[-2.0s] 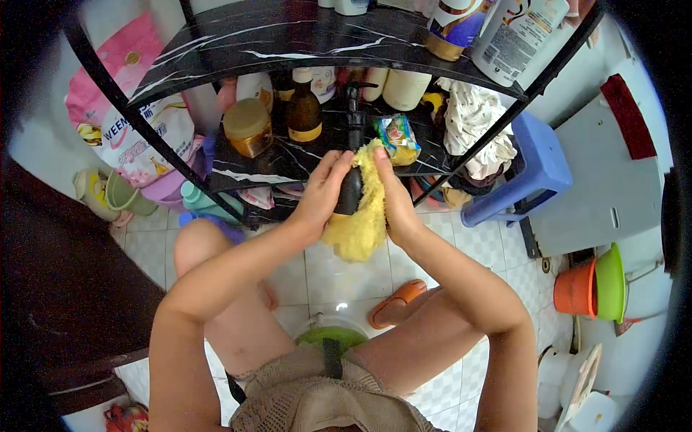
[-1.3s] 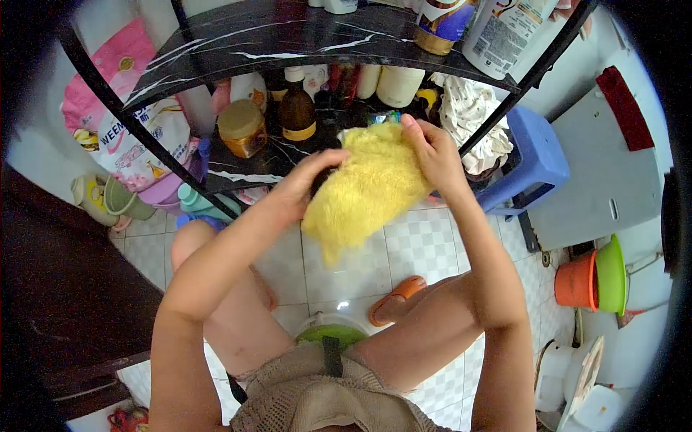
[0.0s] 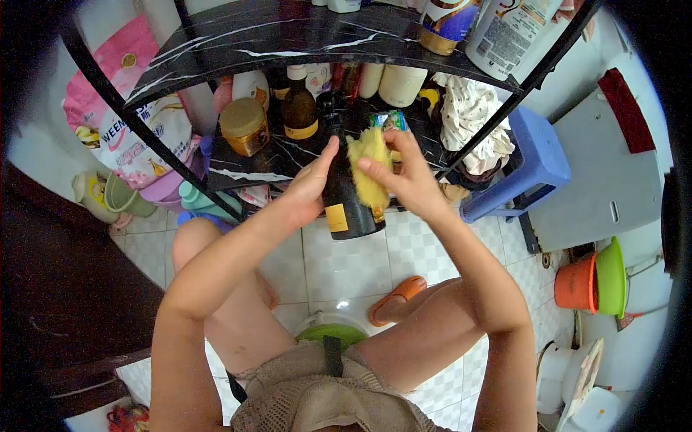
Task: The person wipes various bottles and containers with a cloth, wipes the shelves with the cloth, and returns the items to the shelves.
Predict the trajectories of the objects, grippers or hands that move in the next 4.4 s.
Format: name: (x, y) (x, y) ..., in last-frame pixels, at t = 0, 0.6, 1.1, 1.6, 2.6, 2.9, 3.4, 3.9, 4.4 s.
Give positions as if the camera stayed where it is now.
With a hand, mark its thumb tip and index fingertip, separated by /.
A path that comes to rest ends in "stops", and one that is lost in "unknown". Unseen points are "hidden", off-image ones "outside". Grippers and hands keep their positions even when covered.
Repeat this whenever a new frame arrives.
yellow cloth: (370, 167) (340, 154) (352, 224) (350, 209) (365, 191) (356, 164) (362, 159) (363, 158) (411, 125)
dark pump bottle with yellow label: (345, 189) (331, 194) (350, 170) (346, 138) (349, 105) stops
pink ribbed cylindrical container: hidden hidden hidden outside outside outside outside outside (349, 83)
left hand: (335, 135)/(357, 150) (321, 134)/(340, 143) (340, 130)/(347, 137) (355, 111)/(337, 100) (352, 112)/(342, 84) outside outside outside (381, 169)/(363, 106)
right hand: (365, 161)/(376, 142) (335, 200)/(336, 169) (375, 159)/(351, 167) (366, 174)/(352, 184) (374, 160)/(360, 158) (373, 134)/(357, 128) (366, 133)/(354, 131) (379, 128)/(358, 123) (362, 172)/(364, 130)

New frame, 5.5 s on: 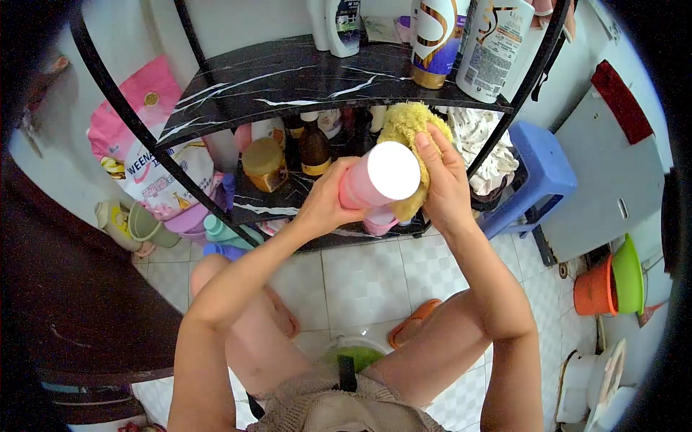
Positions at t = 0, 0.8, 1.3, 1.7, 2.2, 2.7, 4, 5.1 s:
yellow cloth: (411, 135) (402, 162) (429, 123) (380, 172) (391, 160) (424, 131) (321, 50) (219, 100)
pink ribbed cylindrical container: (376, 179) (371, 170) (383, 172) (348, 143) (354, 142) (377, 158) (134, 128) (127, 138)
left hand: (373, 209)/(361, 162) (382, 199)/(376, 162) (384, 198)/(371, 150) (357, 171)/(327, 115) (348, 164)/(330, 111) (376, 194)/(357, 128) (181, 130)/(144, 121) (154, 159)/(127, 149)
right hand: (421, 136)/(410, 121) (401, 162)/(397, 133) (406, 155)/(426, 124) (358, 205)/(369, 168) (367, 195)/(386, 158) (395, 168)/(415, 138) (305, 74)/(310, 55) (173, 109)/(171, 107)

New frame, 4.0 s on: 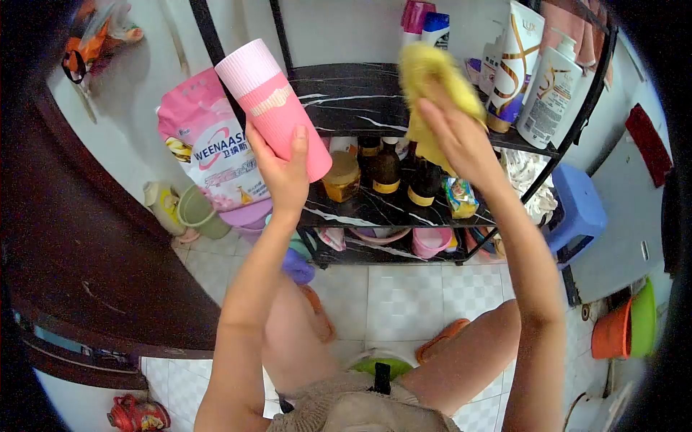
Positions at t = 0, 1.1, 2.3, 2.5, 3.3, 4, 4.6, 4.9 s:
yellow cloth: (435, 92) (314, 108) (372, 87) (364, 79) (356, 116) (453, 125) (357, 121) (417, 120)
pink ribbed cylindrical container: (276, 112) (236, 129) (254, 121) (236, 128) (241, 122) (239, 121) (260, 113) (305, 73)
left hand: (302, 128)/(257, 110) (257, 147)/(222, 132) (281, 141)/(239, 123) (264, 147)/(218, 132) (262, 136)/(223, 124) (256, 134)/(217, 124) (276, 132)/(243, 115) (325, 85)/(284, 65)
right hand: (425, 110)/(421, 92) (270, 107)/(264, 105) (354, 82)/(367, 86) (340, 72)/(353, 75) (317, 142)/(306, 120) (455, 149)/(451, 117) (353, 150)/(334, 119) (439, 144)/(426, 116)

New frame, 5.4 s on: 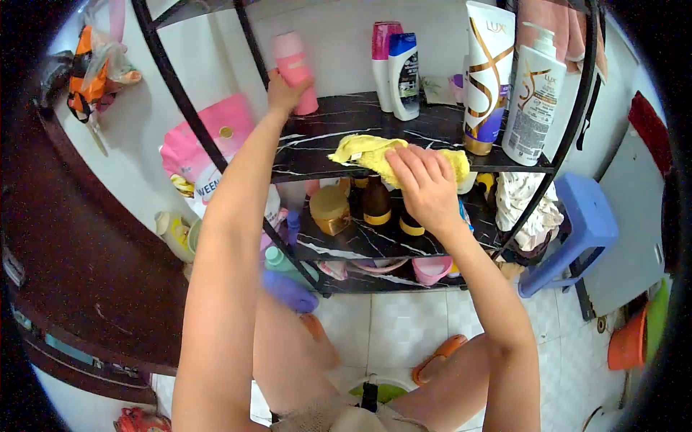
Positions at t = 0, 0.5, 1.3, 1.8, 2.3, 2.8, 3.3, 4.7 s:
yellow cloth: (387, 157) (389, 157) (390, 158) (397, 161) (414, 232) (421, 170) (402, 177) (388, 240)
white bottle with magenta cap: (382, 67) (382, 67) (380, 67) (377, 69) (346, 85) (388, 154) (400, 132) (361, 174)
left hand: (312, 80)/(282, 68) (314, 83)/(284, 75) (386, 91)/(371, 73) (384, 87)/(368, 78) (343, 96)/(336, 93) (378, 195)/(387, 173) (360, 198)/(375, 178) (341, 190)/(344, 182)
right hand: (407, 178)/(395, 152) (405, 180)/(395, 153) (408, 182)/(396, 151) (414, 189)/(399, 154) (411, 203)/(413, 194) (390, 223)/(409, 177) (371, 221)/(381, 201) (411, 188)/(376, 178)

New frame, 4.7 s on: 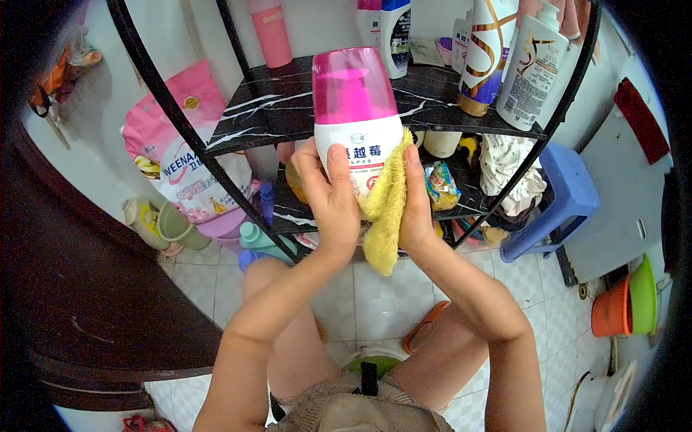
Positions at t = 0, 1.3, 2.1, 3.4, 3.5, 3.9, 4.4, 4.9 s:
yellow cloth: (387, 205) (380, 211) (377, 223) (403, 184) (400, 185) (404, 182) (400, 182) (393, 187)
white bottle with magenta cap: (358, 130) (345, 135) (340, 124) (319, 21) (321, 19) (311, 20) (300, 19) (299, 19)
left hand: (333, 150)/(333, 142) (315, 145)/(340, 134) (312, 140)/(319, 127) (317, 42)/(292, 31) (324, 43)/(309, 42) (315, 46)/(295, 45) (310, 49)/(283, 48) (303, 54)/(281, 60)
right hand: (415, 147)/(369, 137) (406, 143)/(360, 179) (380, 154)/(343, 161) (407, 125)/(389, 154) (404, 127)/(385, 156) (409, 128)/(389, 156) (401, 132)/(389, 158) (393, 138)/(379, 165)

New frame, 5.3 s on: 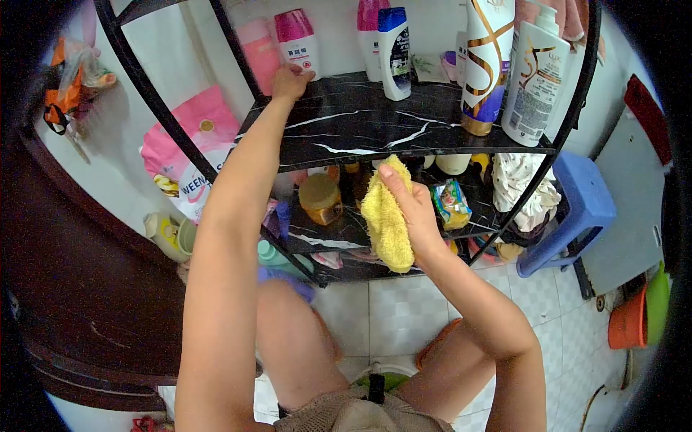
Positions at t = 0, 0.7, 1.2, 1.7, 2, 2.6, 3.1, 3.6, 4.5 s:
yellow cloth: (387, 216) (398, 213) (413, 185) (422, 145) (391, 142) (397, 177) (386, 231) (389, 239) (383, 230)
white bottle with magenta cap: (370, 39) (365, 37) (333, 91) (386, 132) (405, 93) (361, 142) (355, 142) (406, 147) (339, 43)
left hand: (311, 72)/(298, 73) (377, 57)/(356, 50) (329, 100)/(331, 101) (373, 173)/(378, 148) (370, 186)/(371, 157) (357, 160)/(362, 146) (334, 162)/(336, 142) (406, 195)/(371, 148) (353, 65)/(337, 57)
right hand: (386, 169)/(377, 195) (398, 165)/(383, 195) (418, 183)/(414, 160) (384, 170)/(414, 124) (368, 204)/(378, 157) (383, 187)/(393, 149) (420, 157)/(369, 158) (419, 166)/(378, 178) (395, 168)/(363, 209)

